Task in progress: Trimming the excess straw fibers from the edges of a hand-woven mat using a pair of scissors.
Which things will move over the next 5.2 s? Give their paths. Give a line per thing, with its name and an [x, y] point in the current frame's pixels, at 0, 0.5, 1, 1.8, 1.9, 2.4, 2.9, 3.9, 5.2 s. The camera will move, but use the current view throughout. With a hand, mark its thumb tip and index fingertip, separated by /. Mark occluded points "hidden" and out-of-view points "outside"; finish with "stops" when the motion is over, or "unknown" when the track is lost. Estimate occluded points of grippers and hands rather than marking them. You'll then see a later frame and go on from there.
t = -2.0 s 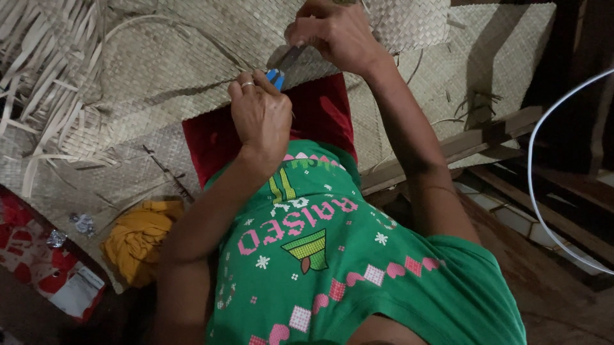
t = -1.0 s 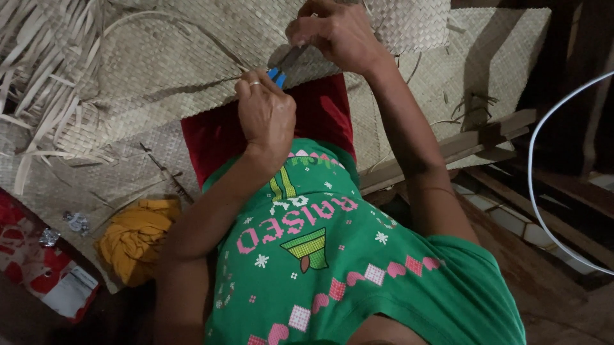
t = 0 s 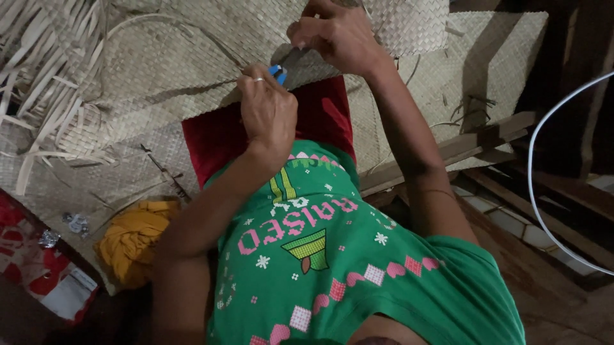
blue-handled scissors: [280, 69] [281, 68] [281, 69] [282, 70] [282, 70] [281, 70] [281, 69] [188, 16] outside
left hand: [272, 94]/[268, 94] [269, 93]/[263, 87] [271, 95]/[263, 87] [274, 95]/[262, 89] [271, 96]/[262, 86] [268, 95]/[252, 68] [266, 96]/[263, 93] [184, 54]/[168, 3] outside
right hand: [318, 26]/[297, 39] [299, 28]/[297, 37] [299, 30]/[297, 39] [294, 28]/[297, 38] [291, 28]/[297, 39] [296, 29]/[296, 39] [296, 27]/[297, 40] [465, 92]/[463, 98] outside

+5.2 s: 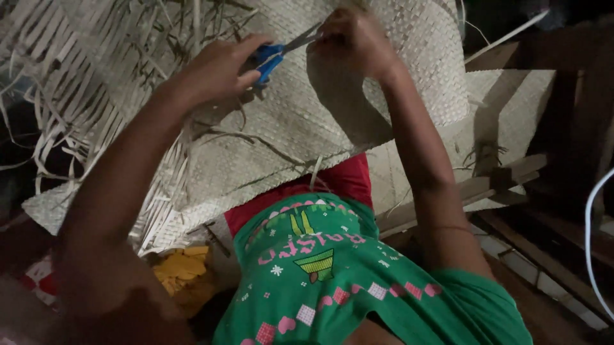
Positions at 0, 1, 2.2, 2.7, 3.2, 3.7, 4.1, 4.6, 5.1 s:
blue-handled scissors: [279, 53] [264, 53] [280, 49] [280, 51] [281, 50] [281, 83] [280, 88] [282, 81] [281, 87]
left hand: [256, 77]/[274, 39] [228, 50]/[225, 56] [245, 47]/[254, 32] [236, 66]/[244, 45] [234, 58]/[245, 43] [259, 98]/[282, 57] [249, 95]/[277, 63] [252, 90]/[275, 56] [237, 102]/[276, 59]
right hand: [319, 47]/[316, 41] [316, 45]/[311, 43] [313, 48]/[311, 49] [311, 49]/[310, 51] [312, 48]/[311, 52] [340, 30]/[340, 34] [464, 142]/[467, 142] [367, 63]/[369, 30] [351, 48]/[352, 39]

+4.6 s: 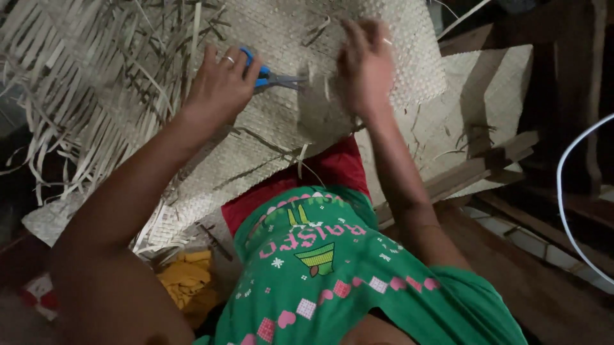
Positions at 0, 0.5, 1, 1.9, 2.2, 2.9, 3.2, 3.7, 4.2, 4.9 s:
blue-handled scissors: [268, 77] [266, 81] [296, 24] [295, 26] [298, 28] [299, 27] [294, 6] [287, 4] [303, 10] [305, 10]
left hand: [240, 88]/[258, 53] [226, 99]/[259, 54] [272, 53]/[276, 13] [284, 54]/[283, 22] [286, 57]/[287, 25] [287, 59]/[288, 22] [271, 35]/outside outside [280, 7]/outside [271, 34]/outside
right hand: [346, 49]/[343, 16] [329, 35]/[328, 27] [335, 32]/[336, 33] [331, 36]/[339, 24] [327, 37]/[328, 24] [323, 33]/[324, 26] [331, 27]/[332, 36] [332, 39]/[338, 33] [353, 21]/[343, 24] [345, 3]/[344, 5]

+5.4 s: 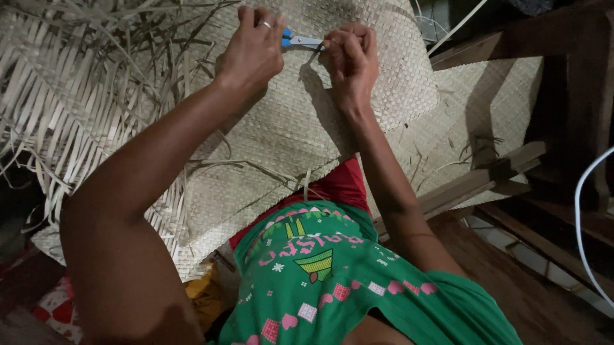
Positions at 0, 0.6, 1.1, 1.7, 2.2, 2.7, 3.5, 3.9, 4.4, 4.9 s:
blue-handled scissors: [292, 39] [289, 44] [246, 33] [245, 35] [253, 7] [255, 15] [234, 29] [262, 42] [289, 63] [303, 63]
left hand: [252, 56]/[279, 18] [264, 45]/[273, 15] [235, 53]/[229, 20] [243, 59]/[227, 25] [255, 22]/outside [257, 31]/outside [224, 45]/[216, 29] [251, 65]/[248, 28] [275, 87]/[272, 63] [286, 87]/[287, 57]
right hand: [332, 42]/[326, 40] [350, 47]/[344, 44] [433, 140]/[445, 136] [275, 22]/outside [278, 60]/[279, 17] [299, 152]/[277, 135] [329, 130]/[350, 82] [336, 91]/[354, 67] [334, 81]/[344, 68] [333, 84]/[335, 69]

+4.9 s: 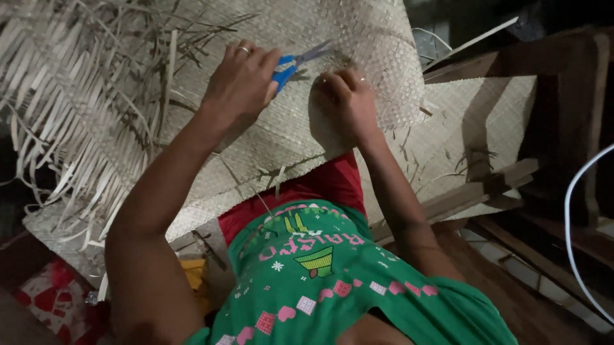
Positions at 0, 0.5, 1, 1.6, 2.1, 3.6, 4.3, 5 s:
blue-handled scissors: [293, 62] [292, 60] [292, 54] [296, 51] [302, 52] [302, 54] [309, 50] [312, 47]
left hand: [274, 85]/[276, 55] [269, 75]/[278, 51] [264, 63]/[282, 24] [264, 67]/[289, 21] [271, 55]/[294, 24] [272, 63]/[295, 26] [283, 60]/[294, 32] [298, 64]/[298, 31]
right hand: [319, 86]/[323, 73] [345, 64]/[341, 59] [344, 54]/[343, 49] [343, 54]/[334, 66] [337, 58]/[332, 65] [337, 59]/[334, 72] [473, 122]/[465, 120] [348, 104]/[352, 101]

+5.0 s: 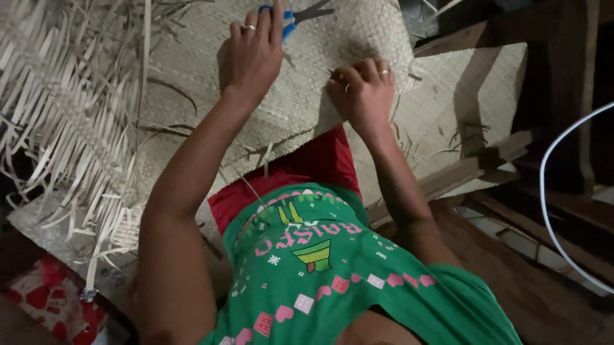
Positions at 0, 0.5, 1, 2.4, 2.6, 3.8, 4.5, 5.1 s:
blue-handled scissors: [295, 18] [295, 17] [306, 107] [303, 85] [304, 84] [307, 83] [304, 88] [304, 87]
left hand: [281, 39]/outside [280, 33]/outside [311, 130]/[310, 131] [289, 102]/[280, 81] [283, 101]/[280, 79] [292, 101]/[285, 81] [291, 104]/[279, 81] [289, 102]/[280, 84]
right hand: [335, 76]/[338, 72] [339, 73]/[348, 77] [339, 65]/[347, 75] [330, 55]/[337, 66] [331, 55]/[332, 64] [331, 55]/[333, 66] [380, 57]/[374, 65] [405, 110]/[402, 109]

